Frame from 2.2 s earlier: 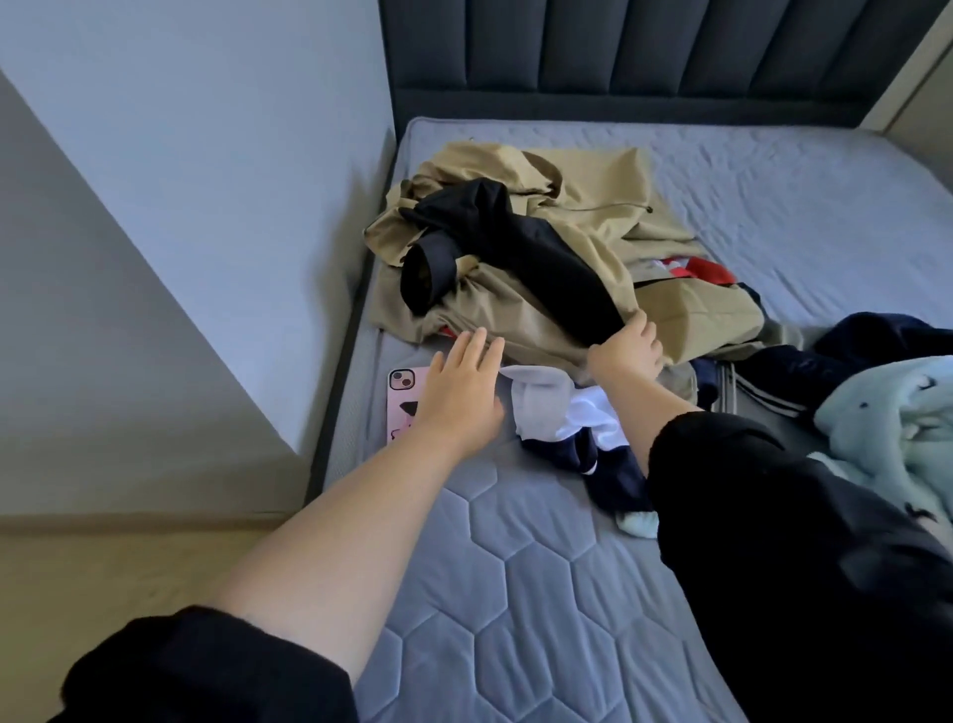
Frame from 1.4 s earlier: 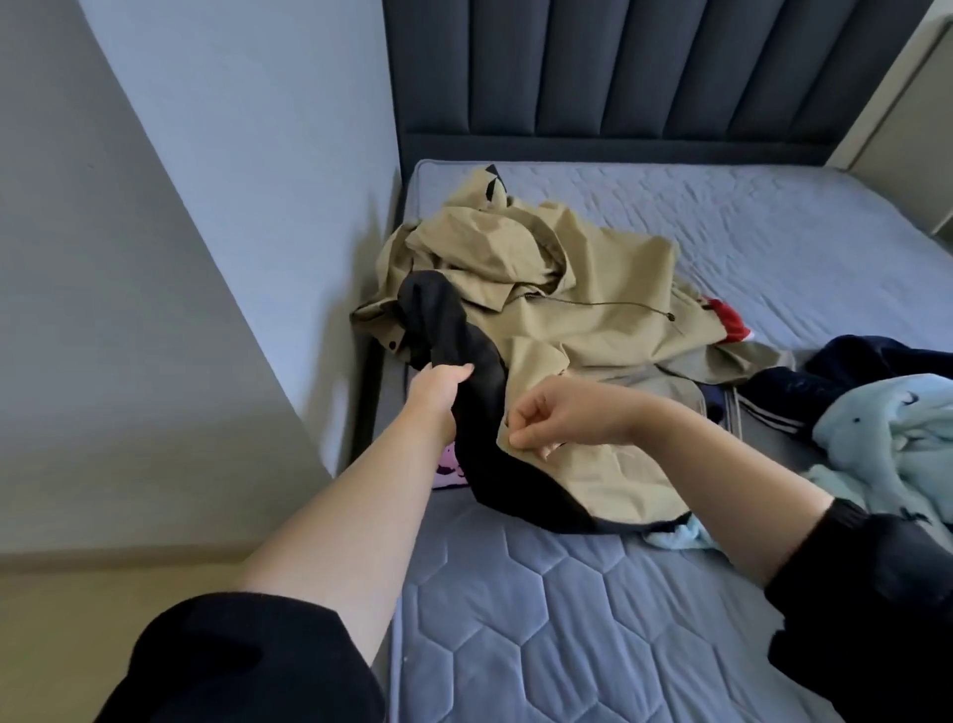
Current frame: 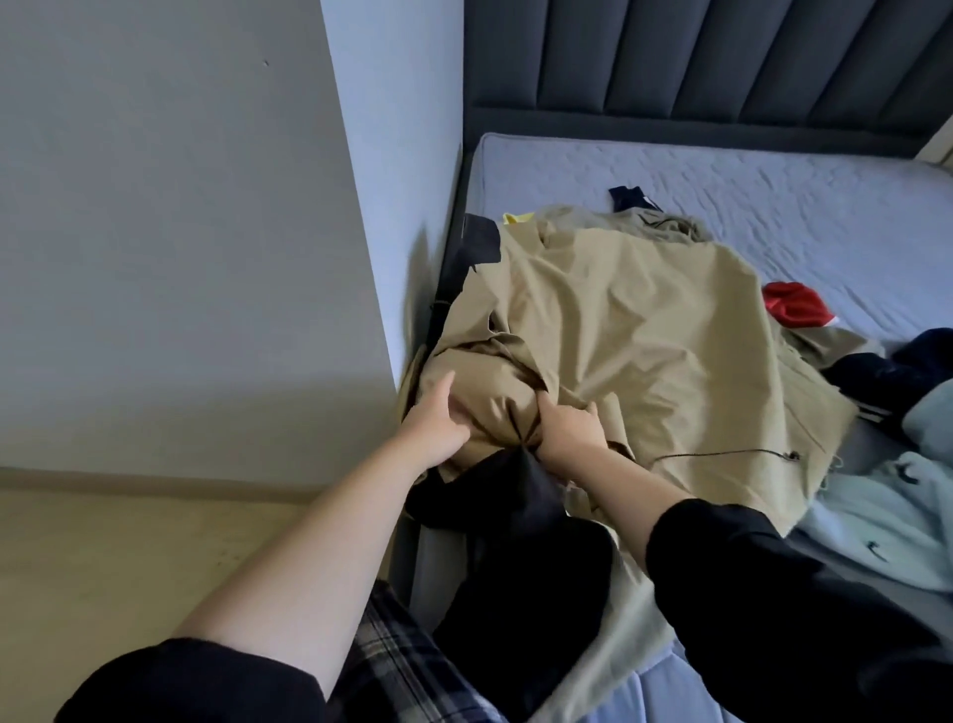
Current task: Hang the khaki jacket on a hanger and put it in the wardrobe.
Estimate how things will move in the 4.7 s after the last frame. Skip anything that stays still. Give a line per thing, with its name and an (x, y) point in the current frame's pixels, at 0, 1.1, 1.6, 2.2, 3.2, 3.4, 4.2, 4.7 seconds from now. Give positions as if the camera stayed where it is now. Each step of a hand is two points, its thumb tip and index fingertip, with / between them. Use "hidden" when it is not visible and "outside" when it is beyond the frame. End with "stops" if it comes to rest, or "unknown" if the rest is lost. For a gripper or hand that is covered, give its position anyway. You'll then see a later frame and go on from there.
khaki jacket with black sleeves: (625, 402) (642, 439) (660, 436) (670, 469) (615, 352) (617, 387) (605, 440) (594, 463)
left hand: (462, 426)/(452, 370) (461, 424)/(460, 430) (574, 326)/(571, 345) (611, 223)/(609, 247) outside outside/(536, 30) (460, 94)/(463, 120) (451, 137)/(429, 196)
right hand: (547, 440)/(542, 397) (540, 499)/(528, 452) (748, 328)/(727, 317) (640, 335)/(641, 334) outside (599, 117)/(648, 89) (617, 105)/(588, 150) (586, 242)/(586, 219)

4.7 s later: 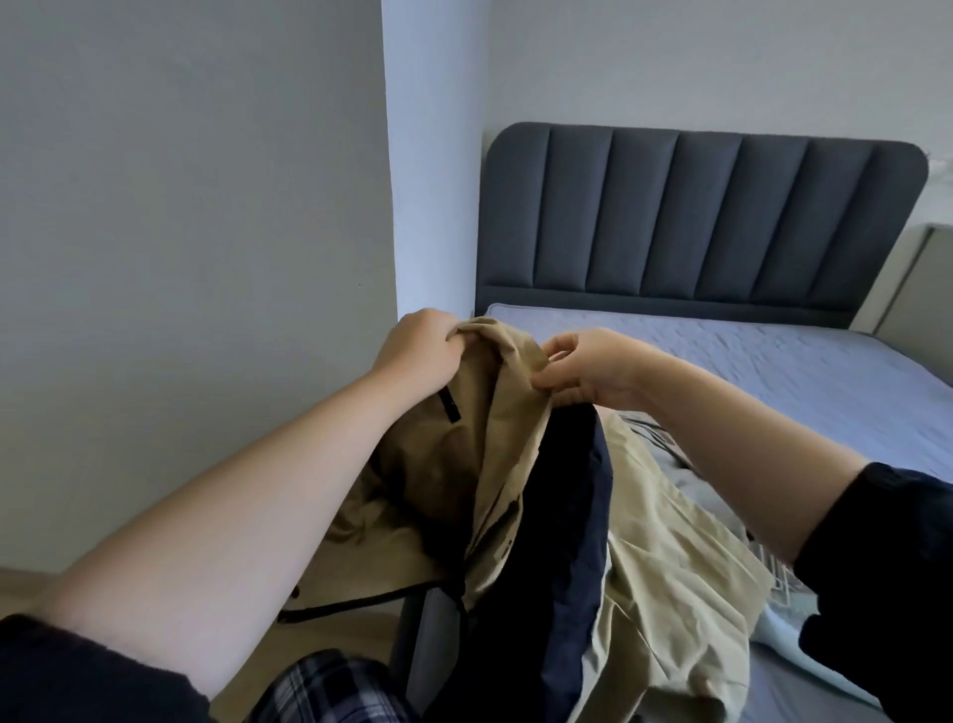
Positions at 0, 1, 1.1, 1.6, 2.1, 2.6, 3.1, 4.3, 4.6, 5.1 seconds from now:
khaki jacket with black sleeves: (551, 537) (527, 545) (520, 553) (522, 557) (540, 550) (576, 471) (622, 256) (534, 506) (536, 513) (538, 526)
left hand: (458, 328)/(444, 357) (410, 339)/(401, 354) (429, 333)/(417, 354) (457, 336)/(437, 353) (422, 374)/(412, 382) (444, 197)/(459, 193) outside (431, 340)/(411, 316) (464, 347)/(432, 299) (438, 330)/(455, 337)
right hand: (532, 384)/(531, 371) (558, 364)/(541, 352) (512, 354)/(507, 350) (490, 384)/(510, 377) (549, 340)/(535, 340) (628, 197)/(606, 206) outside (611, 261)/(595, 283) (609, 273)/(616, 278) (633, 291)/(635, 312)

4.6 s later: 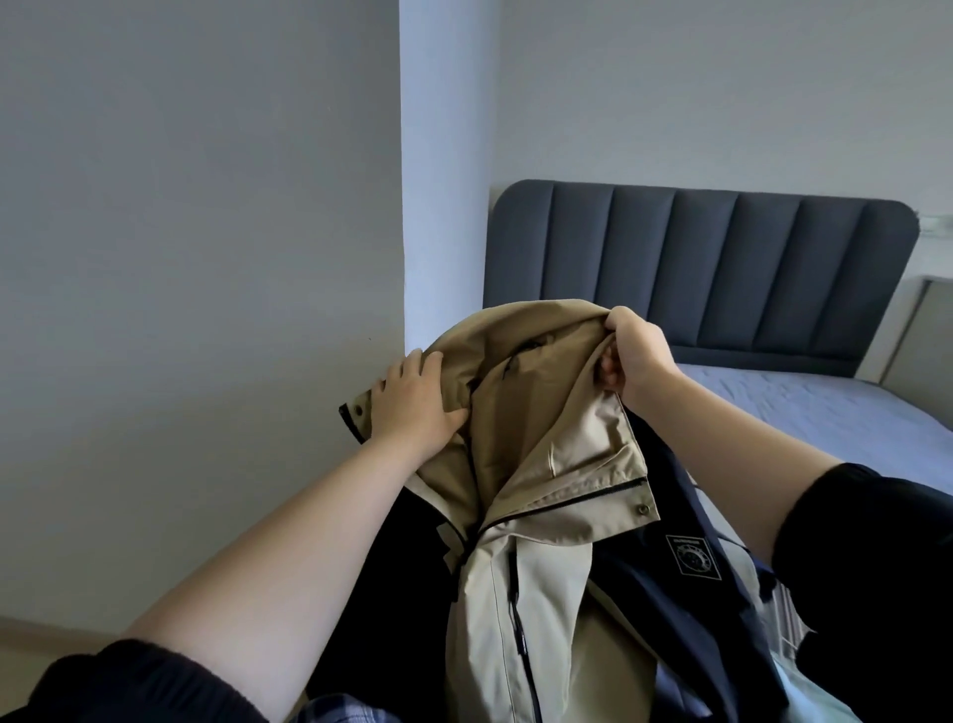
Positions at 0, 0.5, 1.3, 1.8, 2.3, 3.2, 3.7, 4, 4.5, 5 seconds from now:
khaki jacket with black sleeves: (539, 574) (541, 589) (526, 618) (529, 590) (536, 587) (535, 600) (550, 537) (607, 494) (708, 361) (644, 557)
left hand: (468, 401)/(439, 353) (443, 385)/(459, 392) (433, 379)/(422, 400) (423, 435)/(401, 437) (430, 416)/(439, 417) (441, 442)/(422, 447) (418, 302)/(406, 303) (449, 174)/(429, 170) outside (540, 278)/(528, 295)
right hand: (609, 333)/(615, 339) (633, 349)/(635, 370) (519, 366)/(538, 391) (585, 402)/(576, 412) (593, 395)/(582, 396) (572, 454)/(593, 449) (702, 360)/(697, 349) (823, 246)/(820, 227) outside (794, 311)/(772, 305)

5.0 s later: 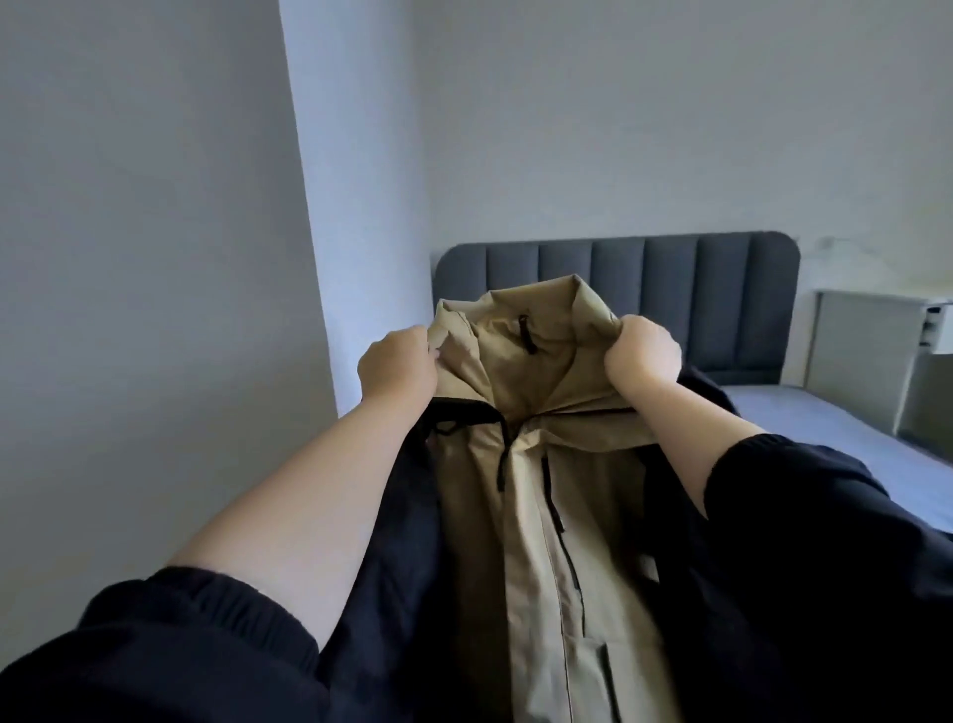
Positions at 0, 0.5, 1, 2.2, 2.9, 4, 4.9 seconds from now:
khaki jacket with black sleeves: (536, 559) (520, 655) (507, 538) (505, 593) (485, 597) stops
left hand: (427, 342)/(418, 356) (430, 530)/(428, 540) (454, 416)/(422, 396) (402, 689)/(388, 711) (408, 680)/(411, 692) outside outside/(350, 699)
right hand: (627, 344)/(614, 341) (542, 530)/(550, 522) (519, 416)/(530, 375) outside/(443, 682) outside/(418, 714) outside/(422, 710) (422, 712)/(406, 715)

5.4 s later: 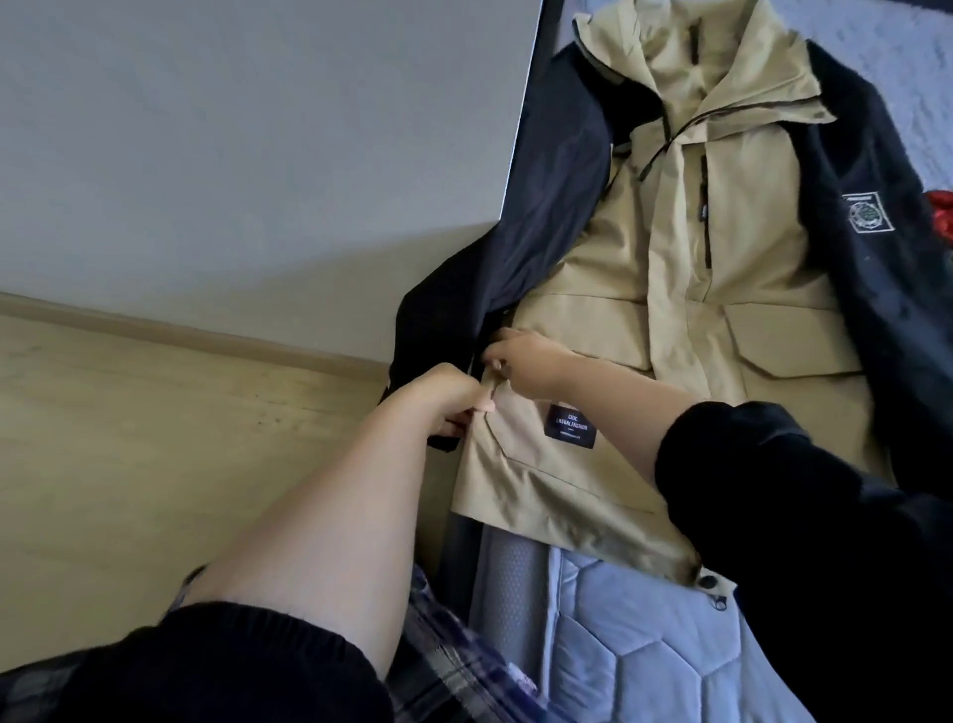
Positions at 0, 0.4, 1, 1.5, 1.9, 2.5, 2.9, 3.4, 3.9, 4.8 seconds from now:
khaki jacket with black sleeves: (688, 283) (678, 279) (725, 332) (733, 328) (772, 342) (754, 365) (789, 378) (761, 385) (758, 381) (835, 421)
left hand: (488, 408)/(486, 409) (481, 418)/(491, 426) (454, 483)/(469, 494) (599, 565)/(606, 491) (586, 486)/(588, 481) (646, 575)/(649, 519) (547, 521)/(556, 497) (720, 612)/(716, 556) (815, 686)/(782, 566) (831, 560)/(795, 588)
right hand: (507, 365)/(489, 353) (518, 376)/(508, 378) (549, 457)/(532, 422) (707, 583)/(696, 528) (723, 496)/(718, 501) (776, 630)/(723, 545) (842, 550)/(836, 558) (821, 542)/(812, 562) (883, 518)/(899, 483) outside

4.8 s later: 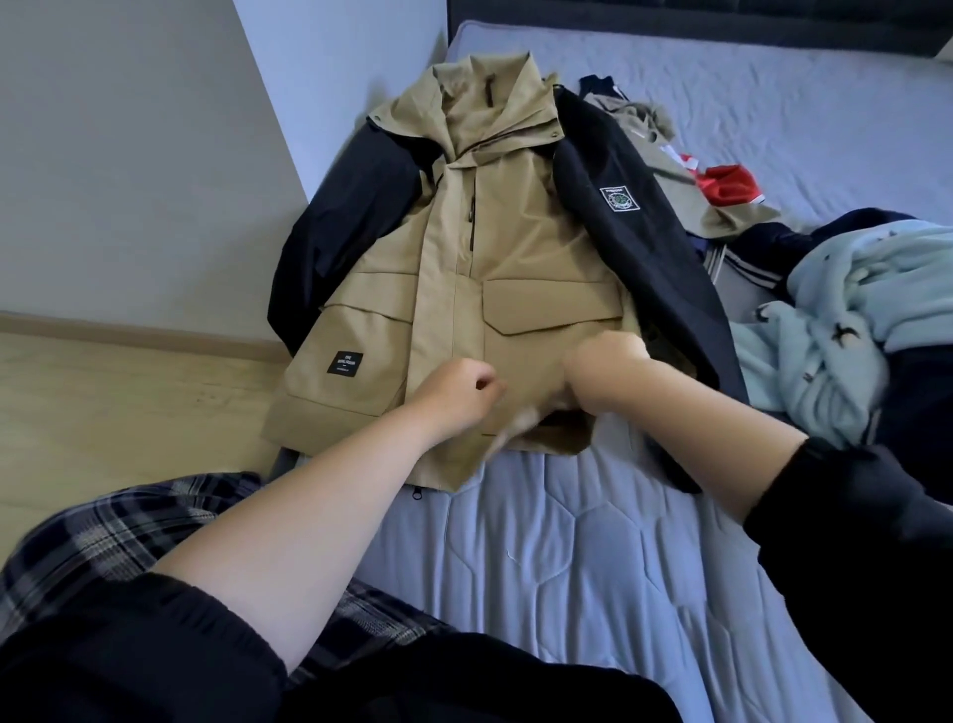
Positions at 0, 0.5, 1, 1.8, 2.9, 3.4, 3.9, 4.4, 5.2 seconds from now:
khaki jacket with black sleeves: (476, 276) (476, 282) (472, 279) (461, 279) (444, 345) (451, 351) (437, 358) (434, 374) (443, 376)
left hand: (500, 378)/(482, 403) (409, 407)/(421, 384) (349, 373)/(335, 343) (326, 342)/(332, 344) (313, 328)/(288, 308) (333, 345)/(325, 323) (318, 271)/(326, 267) (321, 302)/(321, 292) (337, 287)/(280, 240)
right hand: (591, 385)/(598, 393) (509, 378)/(501, 379) (447, 369)/(404, 324) (428, 344)/(430, 309) (419, 363)/(416, 356) (416, 271)/(402, 227) (400, 271)/(383, 259) (373, 300)/(386, 307) (432, 252)/(411, 242)

